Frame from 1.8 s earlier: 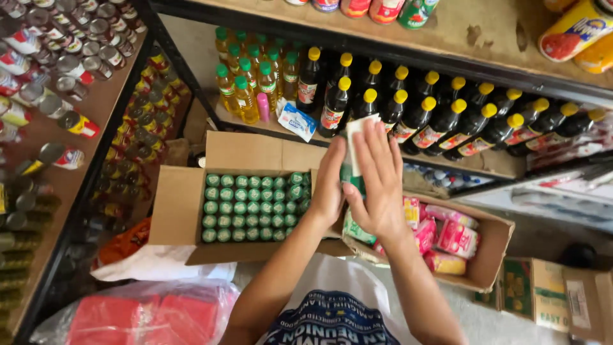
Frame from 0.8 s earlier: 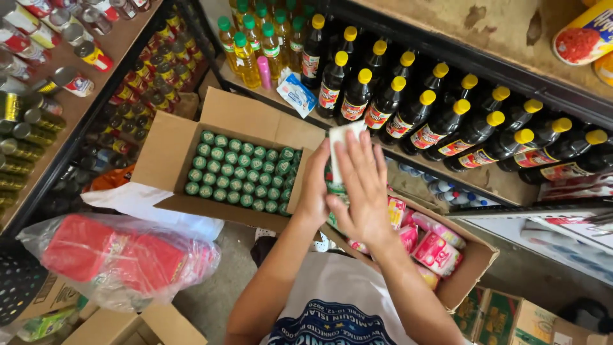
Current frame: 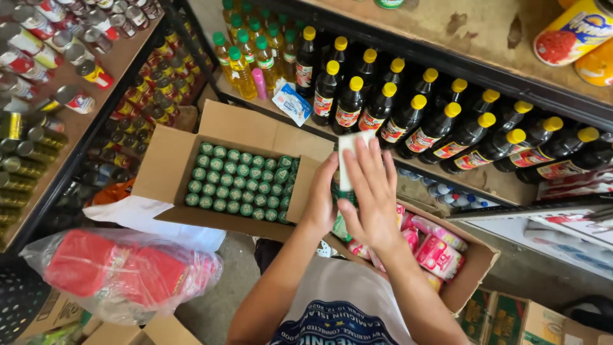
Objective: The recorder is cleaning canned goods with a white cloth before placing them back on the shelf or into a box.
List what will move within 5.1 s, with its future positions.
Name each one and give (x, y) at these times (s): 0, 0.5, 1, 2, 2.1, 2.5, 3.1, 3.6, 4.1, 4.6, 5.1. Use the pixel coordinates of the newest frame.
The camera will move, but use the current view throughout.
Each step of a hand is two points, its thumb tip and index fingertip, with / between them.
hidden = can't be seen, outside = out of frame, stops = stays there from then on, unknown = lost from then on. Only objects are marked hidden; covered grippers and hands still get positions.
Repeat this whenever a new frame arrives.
green Mega sardine can: (344, 178) (341, 171) (337, 176) (339, 154) (336, 149) (330, 146) (343, 152) (345, 158) (329, 151) (312, 159) (338, 167)
white wiping cloth: (351, 155) (348, 146) (343, 148) (343, 164) (337, 178) (334, 174) (340, 172) (371, 165) (355, 154) (313, 169) (346, 168)
left hand: (336, 157)/(350, 152) (327, 145)/(348, 150) (323, 147)/(347, 154) (324, 131)/(346, 135) (317, 132)/(332, 136) (312, 132)/(329, 134) (326, 129)/(351, 143) (366, 189)/(360, 137) (347, 162)/(331, 127) (326, 164)/(310, 138) (349, 181)/(340, 148)
right hand: (338, 204)/(346, 153) (334, 195)/(345, 141) (329, 202)/(338, 144) (328, 216)/(334, 163) (321, 227)/(327, 180) (322, 219)/(327, 174) (330, 210)/(334, 167) (371, 190)/(372, 147) (359, 167)/(347, 148) (310, 191)/(298, 171) (343, 187)/(333, 166)

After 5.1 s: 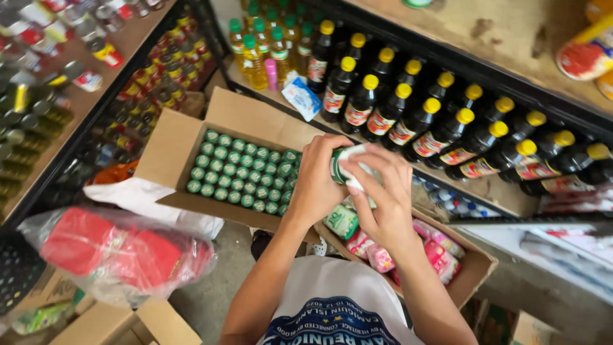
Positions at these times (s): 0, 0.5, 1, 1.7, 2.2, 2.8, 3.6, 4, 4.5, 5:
green Mega sardine can: (345, 165) (376, 163) (372, 153) (366, 159) (367, 160) (362, 161) (399, 164) (442, 214) (441, 225) (499, 239)
white wiping cloth: (355, 166) (387, 169) (375, 175) (388, 163) (378, 177) (372, 172) (399, 192) (424, 238) (450, 241) (528, 226)
left hand: (354, 179)/(349, 145) (381, 173)/(386, 144) (377, 165)/(379, 133) (376, 173)/(368, 137) (374, 172)/(367, 140) (372, 178)/(361, 143) (395, 146)/(401, 140) (433, 188)/(447, 203) (451, 208)/(439, 193) (513, 212)/(508, 205)
right hand: (351, 185)/(342, 163) (381, 190)/(376, 163) (371, 194)/(364, 172) (384, 175)/(378, 159) (374, 186)/(365, 170) (367, 192)/(360, 175) (380, 233)/(401, 183) (382, 271)/(422, 234) (421, 280)/(452, 236) (496, 269)/(524, 221)

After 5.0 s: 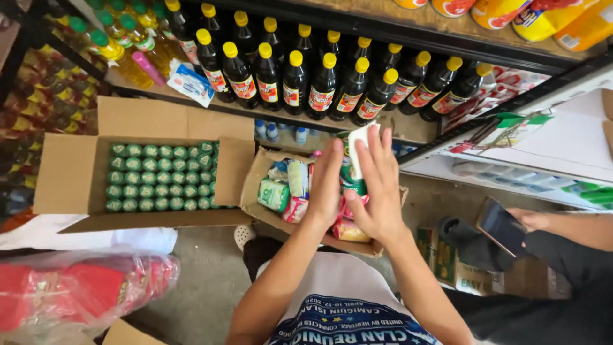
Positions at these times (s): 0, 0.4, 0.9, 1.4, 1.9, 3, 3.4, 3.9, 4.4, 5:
green Mega sardine can: (350, 166) (352, 162) (361, 156) (367, 152) (310, 166) (310, 168) (327, 159) (335, 149) (332, 149) (326, 143)
white wiping cloth: (360, 146) (362, 142) (376, 152) (373, 173) (336, 163) (321, 175) (331, 164) (342, 159) (347, 161) (331, 134)
left hand: (344, 137)/(356, 132) (353, 131)/(361, 121) (361, 127)/(361, 124) (360, 136)/(376, 139) (332, 190)/(320, 146) (322, 194)/(325, 151) (337, 182)/(340, 140) (345, 171)/(343, 130) (341, 169)/(340, 129) (326, 104)/(340, 103)
right hand: (345, 194)/(358, 143) (350, 186)/(358, 135) (351, 202)/(373, 150) (356, 199)/(363, 165) (336, 163)/(323, 152) (314, 179)/(315, 170) (325, 173)/(323, 158) (335, 164)/(330, 152) (344, 165)/(338, 159) (317, 173)/(336, 119)

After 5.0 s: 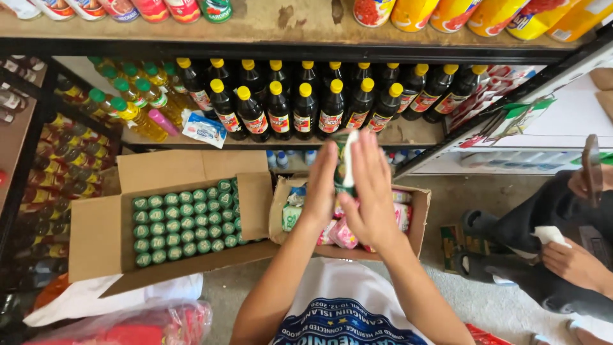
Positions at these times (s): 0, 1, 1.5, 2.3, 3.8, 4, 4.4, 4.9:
green Mega sardine can: (344, 165) (395, 164) (358, 182) (273, 52) hidden hidden hidden hidden
white wiping cloth: (351, 158) (396, 201) (374, 188) (296, 68) hidden (245, 114) (274, 188) (262, 177)
left hand: (340, 130)/(350, 126) (417, 184)/(393, 140) (381, 192)/(354, 158) (259, 84)/(200, 11) (201, 199)/(199, 194) (215, 207)/(210, 201) (234, 208)/(222, 195) (228, 195)/(215, 190)
right hand: (343, 197)/(353, 144) (414, 184)/(399, 176) (371, 184)/(354, 176) (264, 87)/(294, 64) unknown

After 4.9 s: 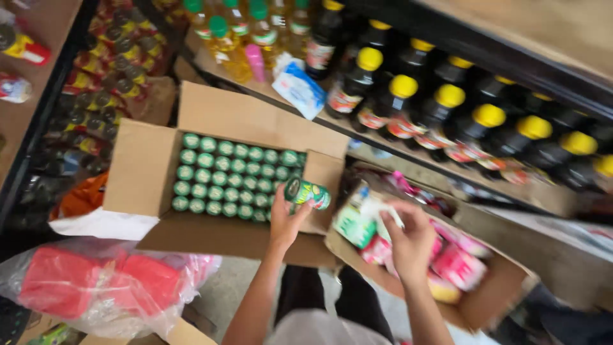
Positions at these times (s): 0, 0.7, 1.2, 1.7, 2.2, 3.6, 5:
green Mega sardine can: (306, 194) (506, 302) outside (604, 300) (602, 303) (609, 297) outside
white wiping cloth: (381, 217) (606, 335) outside outside outside outside outside
left hand: (315, 200)/(298, 183) (515, 276)/(521, 255) outside outside/(598, 254) outside/(597, 246) outside/(609, 263) outside
right hand: (381, 212)/(390, 202) outside/(566, 322) outside outside outside outside outside

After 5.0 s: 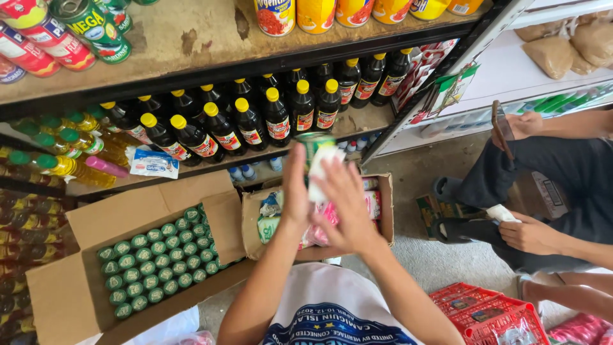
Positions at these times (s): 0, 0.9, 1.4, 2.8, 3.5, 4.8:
green Mega sardine can: (317, 161) (305, 164) (300, 162) (311, 179) (299, 163) (302, 168)
white wiping cloth: (325, 171) (317, 175) (312, 177) (318, 164) (310, 169) (312, 164)
left hand: (301, 145)/(320, 143) (292, 148)/(301, 138) (287, 147)/(293, 141) (297, 154)/(298, 147) (292, 146)/(294, 141) (296, 143)/(293, 136)
right hand: (313, 218)/(313, 177) (307, 224)/(310, 182) (301, 230)/(303, 184) (305, 216)/(310, 168) (301, 223)/(304, 173) (303, 218)/(307, 168)

